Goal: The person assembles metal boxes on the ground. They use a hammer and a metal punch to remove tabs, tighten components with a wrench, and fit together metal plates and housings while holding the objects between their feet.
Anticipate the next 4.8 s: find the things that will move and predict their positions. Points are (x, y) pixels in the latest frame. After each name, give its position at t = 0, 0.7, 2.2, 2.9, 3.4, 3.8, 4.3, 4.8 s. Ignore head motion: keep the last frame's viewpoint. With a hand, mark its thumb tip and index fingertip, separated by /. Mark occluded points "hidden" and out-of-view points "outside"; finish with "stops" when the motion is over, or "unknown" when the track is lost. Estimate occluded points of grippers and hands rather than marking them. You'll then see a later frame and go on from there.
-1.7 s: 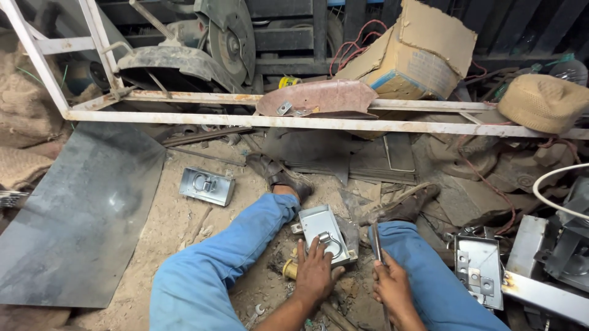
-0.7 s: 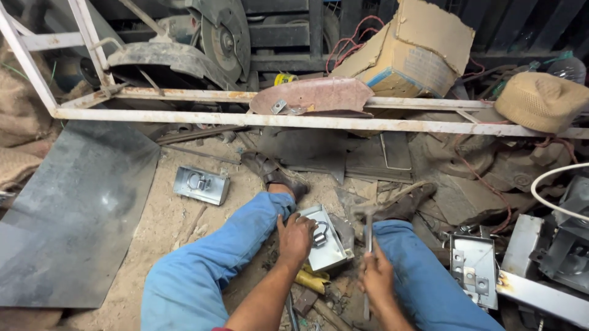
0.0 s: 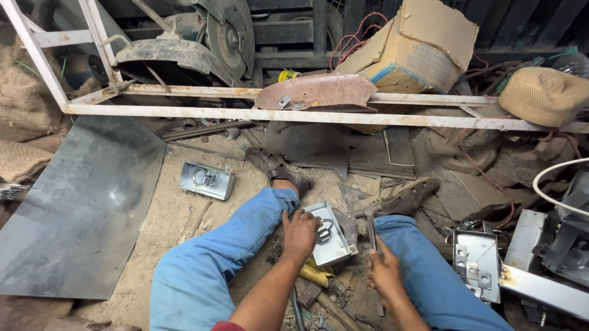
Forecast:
metal-handled hammer: (375, 254) (374, 250) (373, 255) (395, 238) (379, 247) (363, 255) (376, 254) (377, 257)
left hand: (317, 225)/(319, 224) (343, 215)/(323, 198) (334, 265)/(337, 250) (324, 228)/(322, 228) (322, 229)/(322, 229) (323, 230)/(322, 228) (139, 194)/(64, 214) (339, 255)/(319, 210)
right hand: (371, 253)/(375, 237) (368, 258)/(374, 247) (362, 263)/(371, 247) (386, 245)/(402, 228) (372, 254)/(380, 234) (359, 263)/(362, 243) (372, 270)/(376, 251) (369, 270)/(377, 252)

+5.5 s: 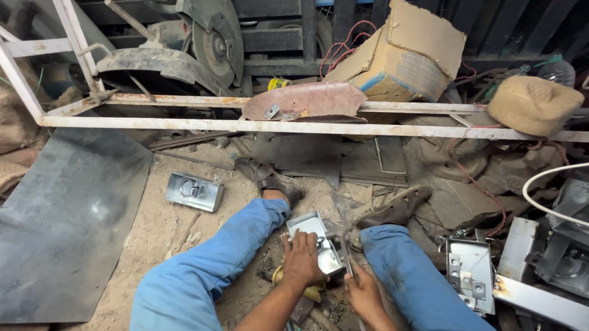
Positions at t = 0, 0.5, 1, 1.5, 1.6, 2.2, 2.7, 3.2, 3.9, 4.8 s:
silver metal latch box with ring handle: (316, 245) (316, 244) (317, 244) (314, 242) (315, 243) (317, 242) (314, 246) (313, 245) (330, 245) (318, 245)
metal-handled hammer: (349, 265) (350, 266) (369, 258) (371, 263) (372, 263) (363, 261) (343, 252) (345, 265) (392, 258) (374, 258)
left hand: (327, 279)/(310, 234) (326, 280)/(308, 232) (327, 279)/(307, 229) (322, 270)/(319, 238) (317, 276)/(329, 251) (322, 272)/(324, 264) (309, 281)/(319, 271) (314, 274)/(318, 271) (331, 234)/(331, 231) (313, 230)/(315, 231)
right hand: (343, 277)/(347, 255) (346, 278)/(350, 256) (359, 268)/(373, 245) (367, 270)/(372, 253) (368, 270)/(373, 253) (356, 271)/(363, 250) (347, 273)/(344, 246) (351, 282)/(346, 257) (384, 273)/(397, 255) (368, 273)/(376, 261)

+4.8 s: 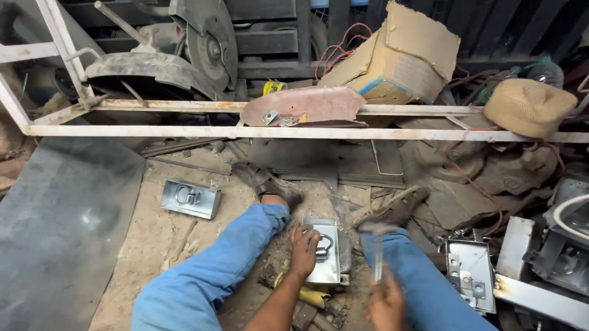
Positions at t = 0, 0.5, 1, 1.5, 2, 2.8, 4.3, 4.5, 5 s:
metal-handled hammer: (378, 265) (364, 272) (380, 281) (376, 281) (376, 283) (370, 301) (358, 318) (353, 324) (353, 324)
left hand: (317, 237)/(318, 239) (317, 241)/(319, 242) (270, 205)/(269, 201) (293, 204)/(290, 203) (298, 205)/(293, 204) (293, 208)/(287, 208) (261, 260)/(293, 239) (266, 262)/(288, 257) (270, 275)/(281, 274)
right hand: (373, 280)/(381, 267) (364, 292)/(368, 270) (374, 294)/(380, 276) (372, 298)/(379, 282) (371, 297)/(378, 280) (362, 308)/(377, 290) outside/(367, 301) (340, 294)/(347, 262) (327, 260)/(319, 231)

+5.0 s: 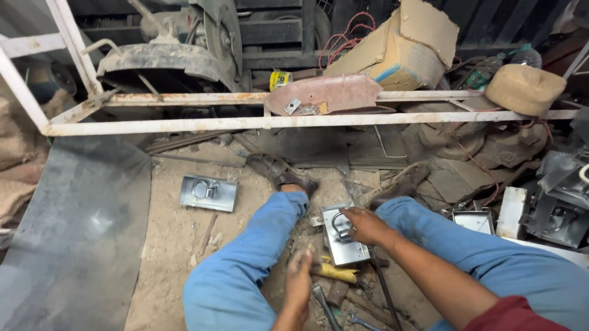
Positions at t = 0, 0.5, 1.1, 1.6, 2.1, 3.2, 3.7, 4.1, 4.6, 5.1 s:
metal-handled hammer: (385, 291) (385, 291) (385, 291) (385, 291) (385, 291) (385, 291) (378, 289) (384, 281) (385, 240) (373, 247)
left hand: (307, 254)/(314, 253) (330, 257)/(331, 254) (355, 289)/(347, 269) (359, 276)/(354, 250) (324, 241)/(311, 229) (331, 282)/(321, 272) (355, 277)/(350, 254) (354, 251)/(351, 245) (341, 225)/(339, 221) (345, 229)/(343, 224)
right hand: (350, 237)/(340, 211) (362, 288)/(351, 259) (374, 248)/(378, 223) (388, 273)/(384, 246) (350, 177)/(322, 172) (346, 254)/(275, 258) (378, 306)/(388, 277) (379, 282)/(380, 286) (388, 258)/(386, 242) (378, 261)/(377, 244)

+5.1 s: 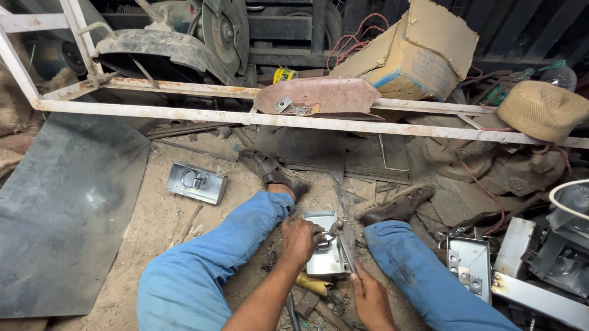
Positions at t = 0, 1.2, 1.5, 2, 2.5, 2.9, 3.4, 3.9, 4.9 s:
silver metal latch box with ring handle: (325, 244) (324, 246) (319, 246) (311, 245) (315, 242) (324, 244) (336, 243) (325, 243) (334, 270)
metal-handled hammer: (349, 259) (374, 294) (361, 294) hidden hidden hidden hidden (359, 311) (359, 311)
left hand: (324, 236)/(323, 231) (328, 263)/(322, 236) (323, 274)/(322, 247) (286, 218)/(278, 196) (301, 207)/(289, 185) (283, 221)/(263, 194) (319, 279)/(305, 286) (317, 271)/(306, 268) (305, 269)/(308, 266)
right hand: (352, 274)/(355, 257) (364, 302)/(379, 281) (355, 318)/(358, 287) (321, 283)/(323, 236) (326, 287)/(325, 262) (329, 274)/(334, 265) (331, 274)/(342, 260) (322, 284)/(333, 272) (354, 264)/(379, 241)

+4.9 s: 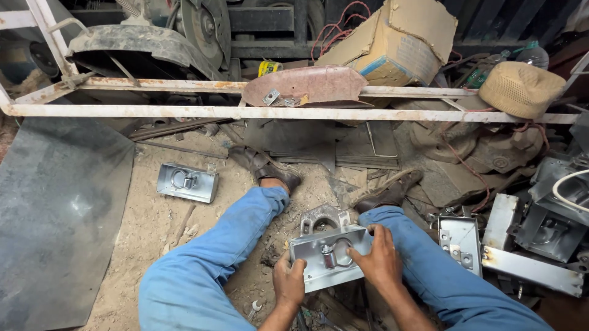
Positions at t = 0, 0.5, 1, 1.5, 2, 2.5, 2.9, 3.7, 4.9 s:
left hand: (302, 260)/(304, 257) (298, 258)/(301, 259) (299, 253)/(296, 260) (304, 250)/(296, 251) (303, 249)/(294, 247) (302, 251)/(294, 249) (301, 251)/(293, 248) (298, 250)/(303, 253) (297, 247)/(296, 243)
right hand: (349, 251)/(372, 227) (353, 251)/(360, 228) (307, 277)/(314, 256) (306, 277)/(322, 272) (311, 279)/(350, 212) (314, 287)/(343, 217) (318, 271)/(324, 251) (312, 289)/(309, 245) (349, 257)/(359, 250)

